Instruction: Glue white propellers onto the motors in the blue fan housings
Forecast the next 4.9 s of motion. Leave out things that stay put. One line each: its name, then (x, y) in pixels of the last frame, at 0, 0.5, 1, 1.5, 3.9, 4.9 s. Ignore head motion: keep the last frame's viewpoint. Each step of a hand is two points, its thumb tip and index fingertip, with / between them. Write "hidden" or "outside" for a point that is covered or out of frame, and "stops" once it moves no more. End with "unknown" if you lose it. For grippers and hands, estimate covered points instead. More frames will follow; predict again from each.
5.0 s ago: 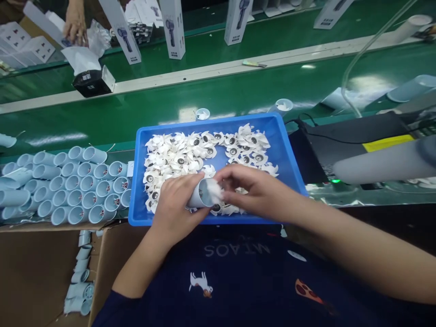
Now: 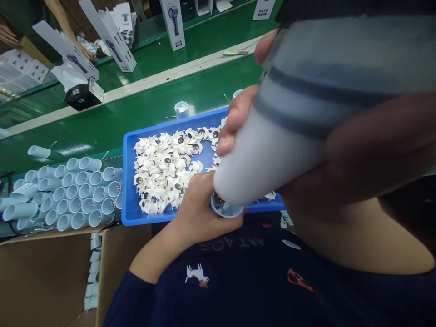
white glue dispenser bottle with green cap: (300, 109) (293, 111) (284, 114) (284, 114) hidden hidden
light blue fan housing: (226, 205) (167, 187) (119, 193) (145, 196) (171, 107) (171, 107)
light blue fan housing: hidden hidden hidden hidden (212, 182) (248, 214)
left hand: (241, 204)/(226, 199) (184, 193)/(170, 165) (149, 189)/(119, 171) (165, 199)/(149, 178) (212, 190)/(217, 161) (262, 213)/(241, 196)

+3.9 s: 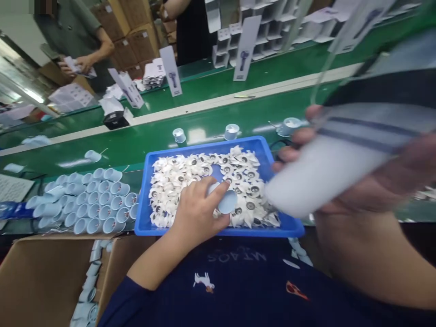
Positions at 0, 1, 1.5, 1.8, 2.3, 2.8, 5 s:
white glue dispenser bottle with green cap: (354, 145) (315, 161) (287, 180) (278, 186) (265, 195) (265, 195) (369, 148)
light blue fan housing: (224, 199) (249, 221) (182, 195) (151, 193) (156, 194) (189, 202) (187, 144)
left hand: (222, 208)/(228, 183) (266, 233)/(248, 215) (197, 201)/(185, 182) (168, 197)/(154, 182) (180, 191)/(174, 177) (208, 211)/(200, 188) (210, 218)/(213, 187)

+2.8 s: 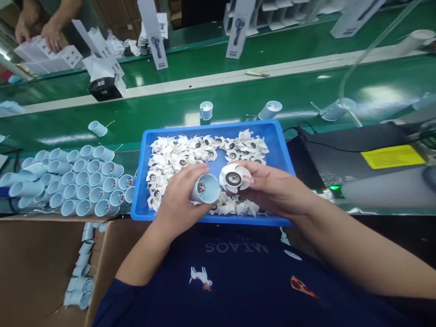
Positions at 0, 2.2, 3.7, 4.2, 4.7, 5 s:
white glue dispenser bottle with green cap: (392, 188) (409, 131) (364, 166) stops
light blue fan housing: (206, 189) (201, 117) stops
light blue fan housing: hidden (228, 192) (175, 195) (158, 193) (169, 186) (164, 194)
left hand: (216, 198)/(210, 172) (220, 207)/(228, 172) (192, 216)/(176, 164) (119, 177)/(171, 160) (134, 169)/(177, 159) (133, 179)/(167, 168)

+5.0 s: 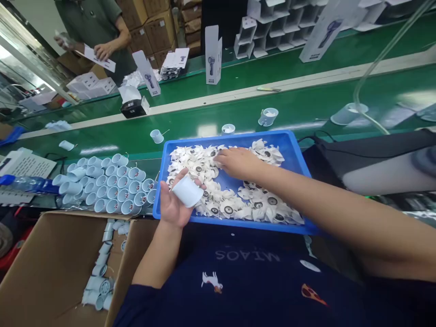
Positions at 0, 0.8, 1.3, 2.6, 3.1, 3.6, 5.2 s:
white glue dispenser bottle with green cap: (392, 174) (392, 174) (392, 174) (392, 174) (392, 174) (362, 137) (400, 167)
light blue fan housing: (187, 191) (194, 193) (198, 203) (238, 119) stops
light blue fan housing: (157, 136) (157, 136) (157, 136) hidden (191, 132) (266, 204) (192, 179)
left hand: (162, 177)/(187, 171) (208, 202)/(198, 178) (218, 220)/(206, 192) (201, 116)/(198, 111) (196, 140)/(186, 121) (279, 217)/(275, 192) (208, 186)/(193, 169)
right hand: (223, 166)/(217, 163) (223, 164)/(221, 168) (233, 180)/(227, 179) unknown

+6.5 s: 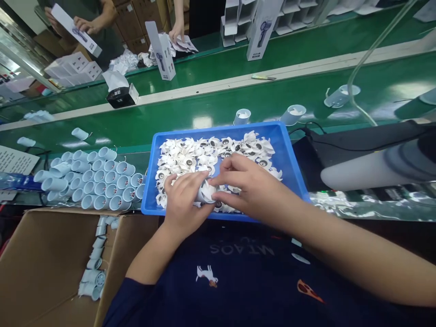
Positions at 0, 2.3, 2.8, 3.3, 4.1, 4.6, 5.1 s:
white glue dispenser bottle with green cap: (381, 167) hidden hidden (377, 108) (356, 110) (391, 158) (391, 158)
light blue fan housing: (203, 192) (226, 118) stops
light blue fan housing: hidden hidden (121, 149) (244, 209) (256, 228) (139, 186) (154, 195)
left hand: (213, 195)/(210, 175) (156, 140)/(152, 130) (129, 159)/(115, 144) (272, 220)/(257, 191) (285, 249)/(268, 205) (157, 186)/(140, 169) (172, 197)/(155, 177)

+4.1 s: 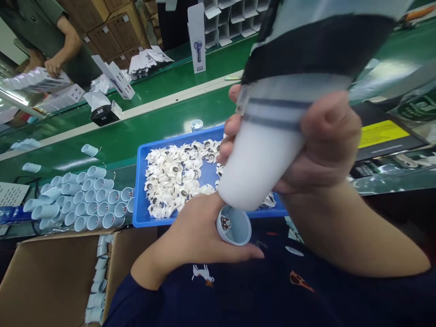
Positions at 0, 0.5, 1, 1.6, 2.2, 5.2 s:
white glue dispenser bottle with green cap: (279, 114) (324, 147) (324, 147) (324, 147) (324, 147) (319, 109)
light blue fan housing: (234, 226) (125, 202) (140, 208) (177, 202) (188, 197) hidden
white propeller: hidden hidden hidden (205, 183) (193, 198) hidden
left hand: (260, 242)/(242, 202) (143, 199)/(125, 185) (158, 207)/(140, 190) (187, 212)/(176, 187) (192, 202)/(188, 183) (246, 220)/(240, 182)

